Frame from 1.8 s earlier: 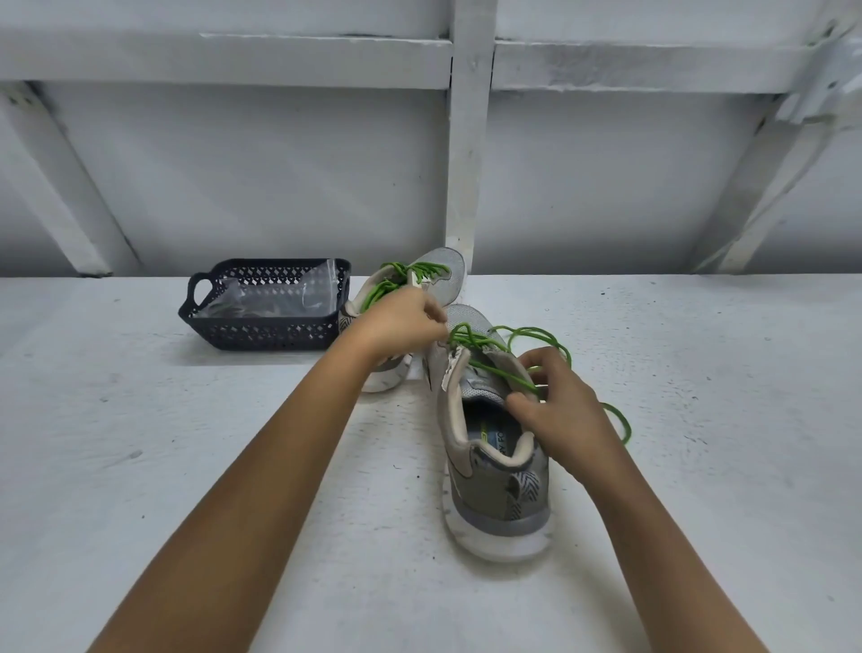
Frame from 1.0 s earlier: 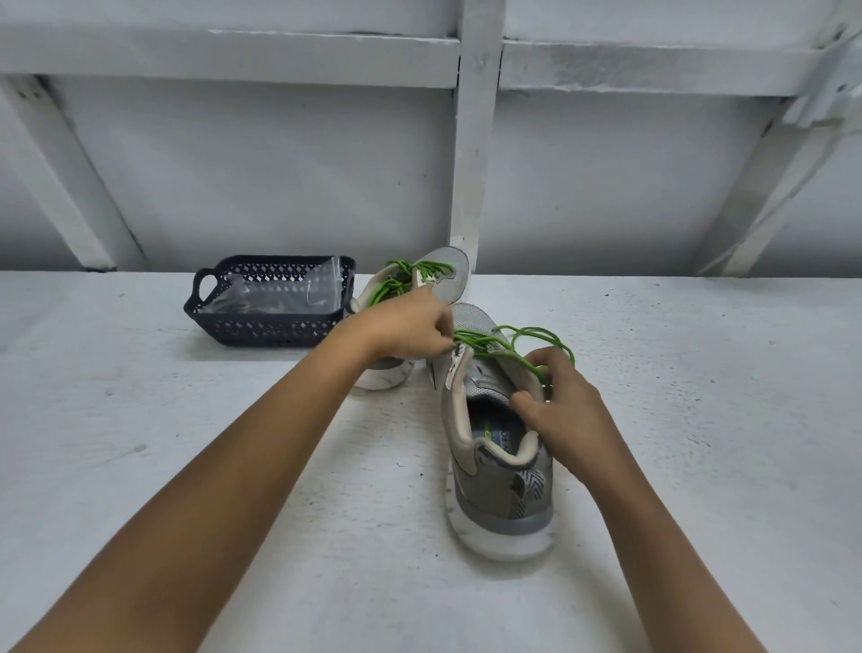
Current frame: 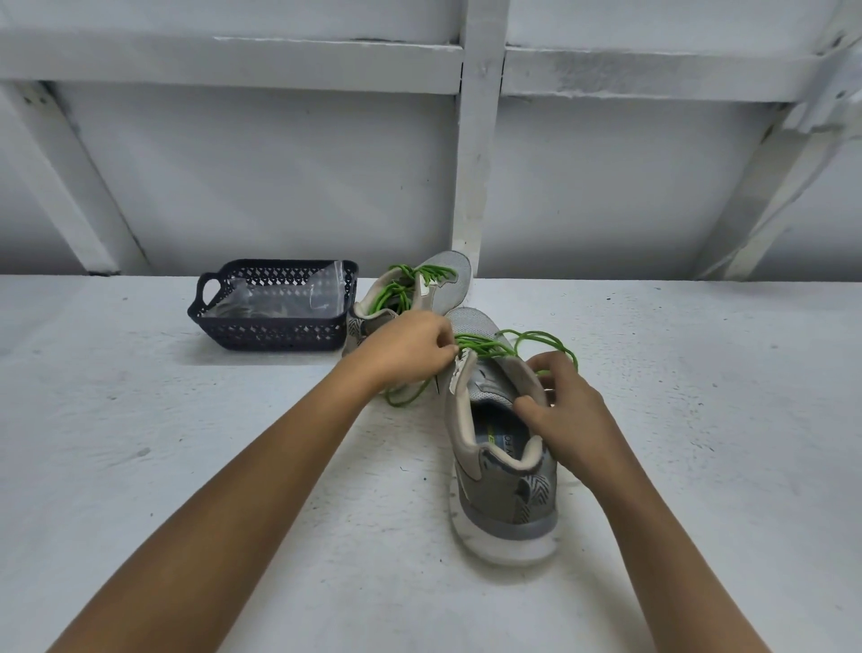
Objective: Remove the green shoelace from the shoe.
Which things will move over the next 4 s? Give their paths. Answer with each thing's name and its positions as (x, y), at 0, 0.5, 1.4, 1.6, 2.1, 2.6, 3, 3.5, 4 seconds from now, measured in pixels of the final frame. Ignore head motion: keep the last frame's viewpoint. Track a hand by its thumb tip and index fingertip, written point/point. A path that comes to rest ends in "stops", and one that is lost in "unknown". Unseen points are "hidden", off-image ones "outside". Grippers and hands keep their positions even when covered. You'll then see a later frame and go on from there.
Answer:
green shoelace: (481, 346) (460, 343) (466, 343) (457, 342) (469, 344) (453, 346) (468, 344) (463, 343) (473, 342)
left hand: (455, 341)/(452, 348) (375, 262)/(382, 266) (438, 326)/(428, 342) (398, 274)/(389, 292) (453, 343)/(457, 344) (390, 285)/(381, 282) (457, 342)/(455, 339) (410, 338)/(392, 360) (491, 383)/(464, 334)
right hand: (517, 396)/(517, 367) (518, 395)/(516, 366) (517, 394)/(515, 362) (519, 395)/(516, 361) (519, 394)/(515, 358) (518, 396)/(511, 364) (518, 396)/(511, 364) (509, 365)/(509, 371) (519, 352)/(519, 358)

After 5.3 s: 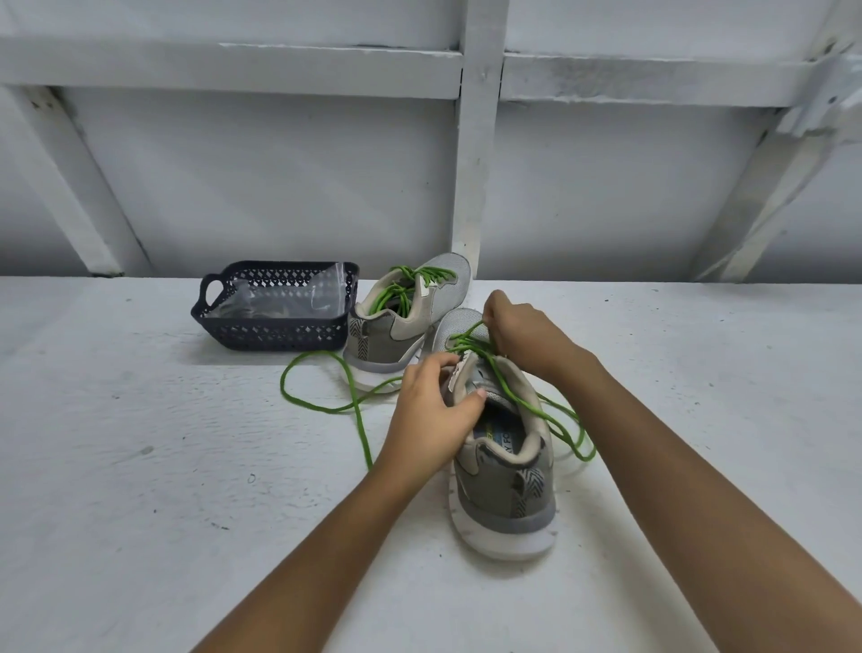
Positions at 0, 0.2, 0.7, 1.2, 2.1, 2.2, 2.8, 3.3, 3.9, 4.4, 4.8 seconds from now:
green shoelace: (480, 349) (480, 349) (483, 348) (484, 347) (491, 352) (493, 350) (503, 353) (502, 360) (511, 378) (514, 380) (531, 364)
right hand: (498, 326)/(495, 318) (488, 312)/(492, 335) (499, 308)/(503, 324) (521, 289)/(515, 303) (499, 336)/(503, 348) (521, 301)/(519, 318) (530, 298)/(531, 308) (498, 337)/(507, 350) (496, 344)/(498, 354) (503, 327)/(502, 344) (544, 310)/(543, 328)

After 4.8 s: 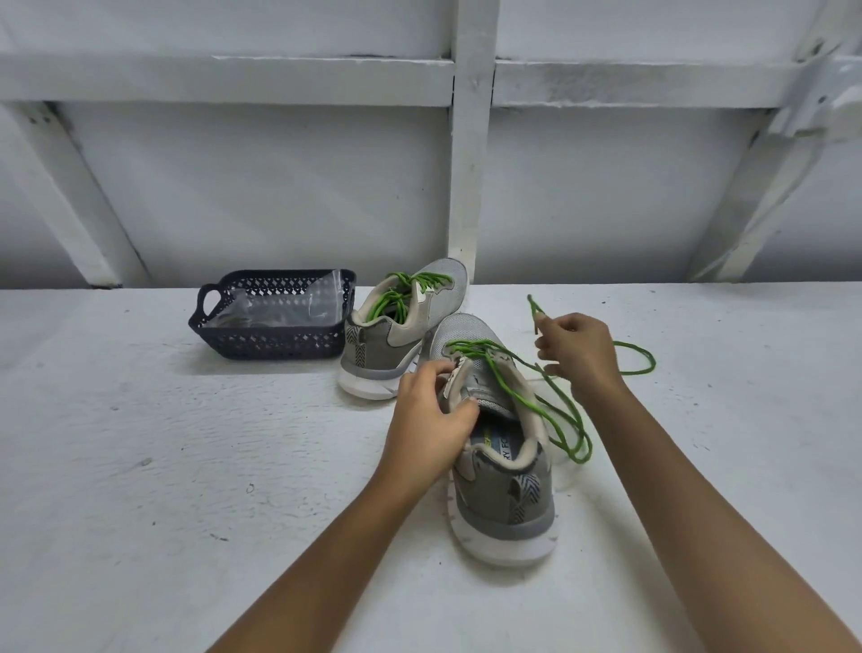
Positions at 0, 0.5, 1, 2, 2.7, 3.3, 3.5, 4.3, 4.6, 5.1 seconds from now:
green shoelace: (528, 368) (504, 346) (502, 344) (499, 344) (498, 345) (495, 346) (495, 347) (489, 345) stops
left hand: (470, 395)/(457, 357) (454, 332)/(462, 336) (453, 326)/(459, 327) (445, 320)/(449, 320) (456, 337)/(447, 335) (447, 331)/(445, 325) (450, 335)/(442, 330) (419, 304)/(413, 304) (412, 318)/(426, 295) (398, 287)/(391, 290)
right hand: (540, 313)/(539, 332) (498, 370)/(503, 364) (503, 375)/(503, 366) stops

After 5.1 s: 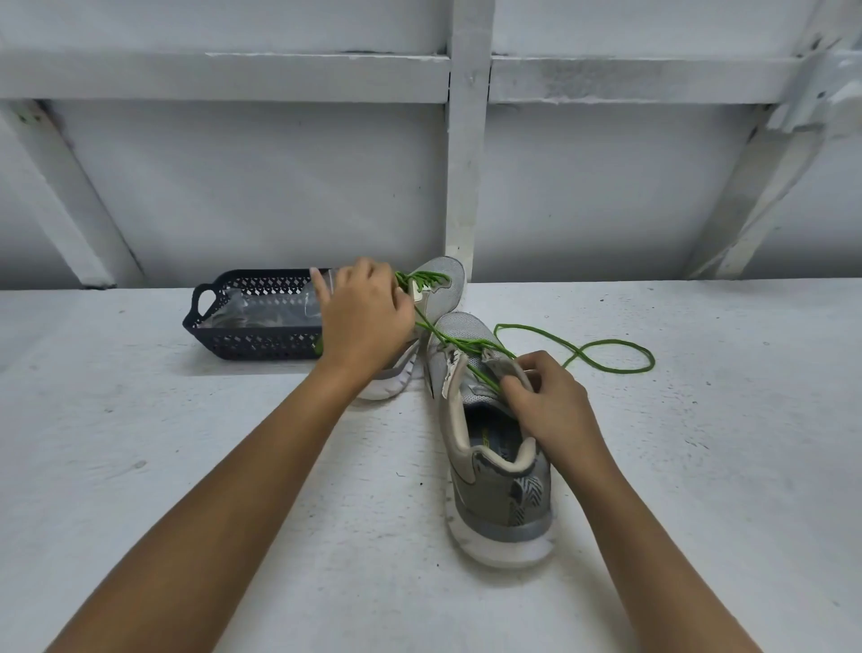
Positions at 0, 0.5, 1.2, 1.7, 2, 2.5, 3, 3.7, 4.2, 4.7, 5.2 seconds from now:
green shoelace: (482, 345) (478, 346) (478, 345) (474, 346) stops
left hand: (394, 287)/(387, 289) (446, 336)/(440, 331) (440, 332)/(434, 326) (417, 331)/(435, 305) (428, 350)/(427, 340) (395, 334)/(387, 338) (482, 387)/(449, 339) (476, 388)/(450, 348) (475, 390)/(451, 350) stops
right hand: (503, 375)/(504, 369) (503, 375)/(503, 368) (504, 374)/(503, 368) (503, 375)/(502, 367) (504, 375)/(503, 367) (508, 342)/(502, 370) (497, 346)/(495, 349) (490, 332)/(489, 335) (494, 344)/(492, 349) (488, 343)/(492, 352) (484, 333)/(491, 346)

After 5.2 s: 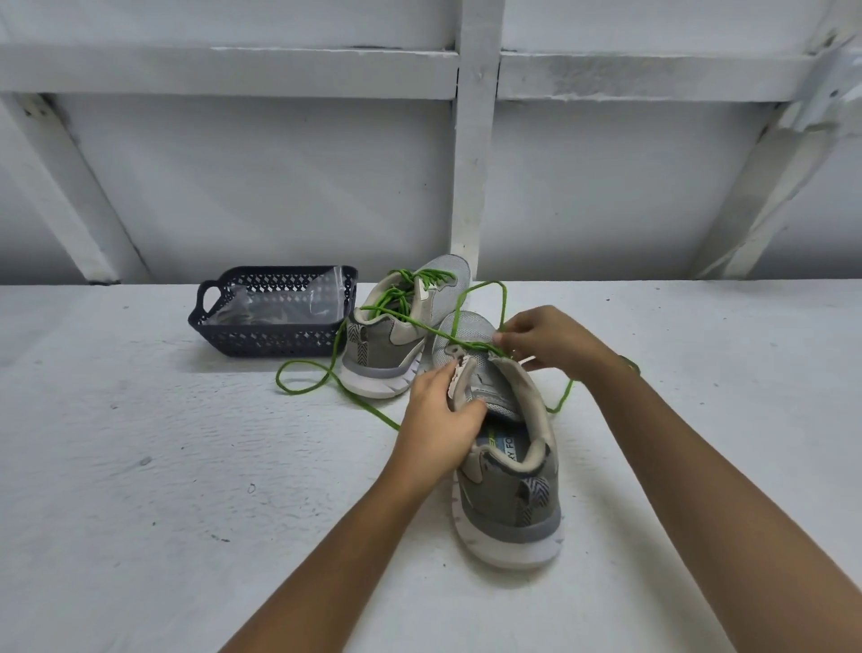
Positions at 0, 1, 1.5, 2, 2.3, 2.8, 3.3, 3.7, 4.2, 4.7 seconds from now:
green shoelace: (475, 345) (496, 338) (507, 335) (514, 332) (500, 335) (516, 331) (536, 331) (549, 336) (550, 345) (541, 344)
left hand: (477, 393)/(459, 350) (477, 394)/(458, 353) (476, 393)/(457, 352) (478, 394)/(458, 353) (476, 394)/(458, 353) (479, 393)/(459, 350) (476, 395)/(459, 352) (472, 335)/(453, 338) (457, 326)/(451, 331) (431, 309)/(446, 290)
right hand: (491, 332)/(498, 345) (528, 288)/(519, 315) (569, 270)/(560, 287) (569, 277)/(557, 286) (497, 324)/(503, 344) (514, 309)/(512, 326) (555, 293)/(555, 309) (509, 334)/(504, 359) (504, 394)/(491, 359) (510, 394)/(489, 375)

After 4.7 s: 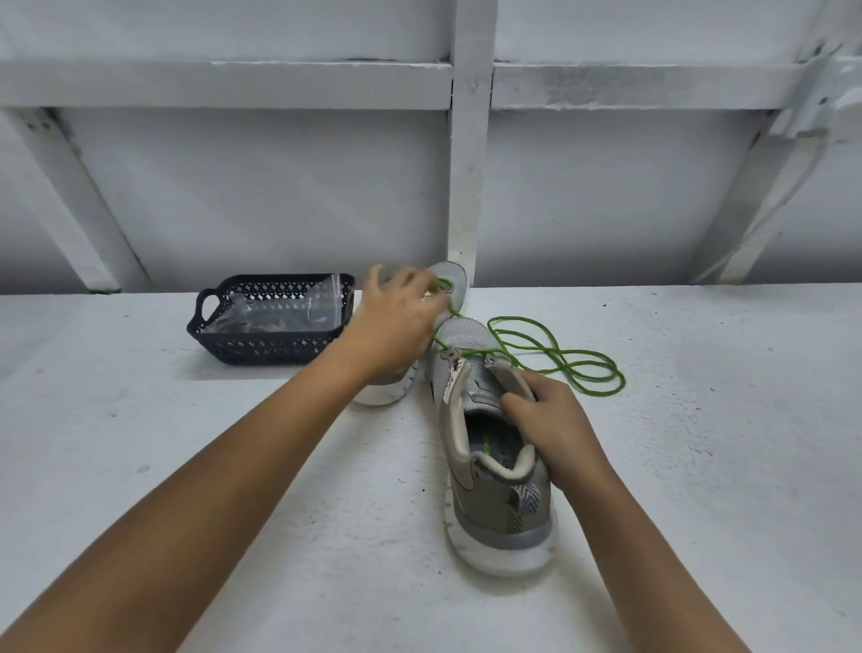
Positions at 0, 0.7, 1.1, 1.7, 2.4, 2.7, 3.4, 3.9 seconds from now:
green shoelace: (536, 350) (521, 348) (512, 346) (500, 345) (491, 345) (487, 348) (483, 347) (472, 349)
left hand: (427, 316)/(442, 296) (441, 338)/(449, 320) (422, 275)/(418, 288) (447, 340)/(443, 332) (442, 343)/(441, 331) (417, 297)/(405, 293) (433, 329)/(431, 318) (440, 342)/(437, 326)
right hand: (506, 400)/(485, 381) (508, 397)/(488, 391) (508, 398)/(487, 393) (508, 399)/(496, 401) (506, 396)/(495, 391) (508, 397)/(498, 393) (506, 398)/(487, 388) (508, 399)/(499, 404)

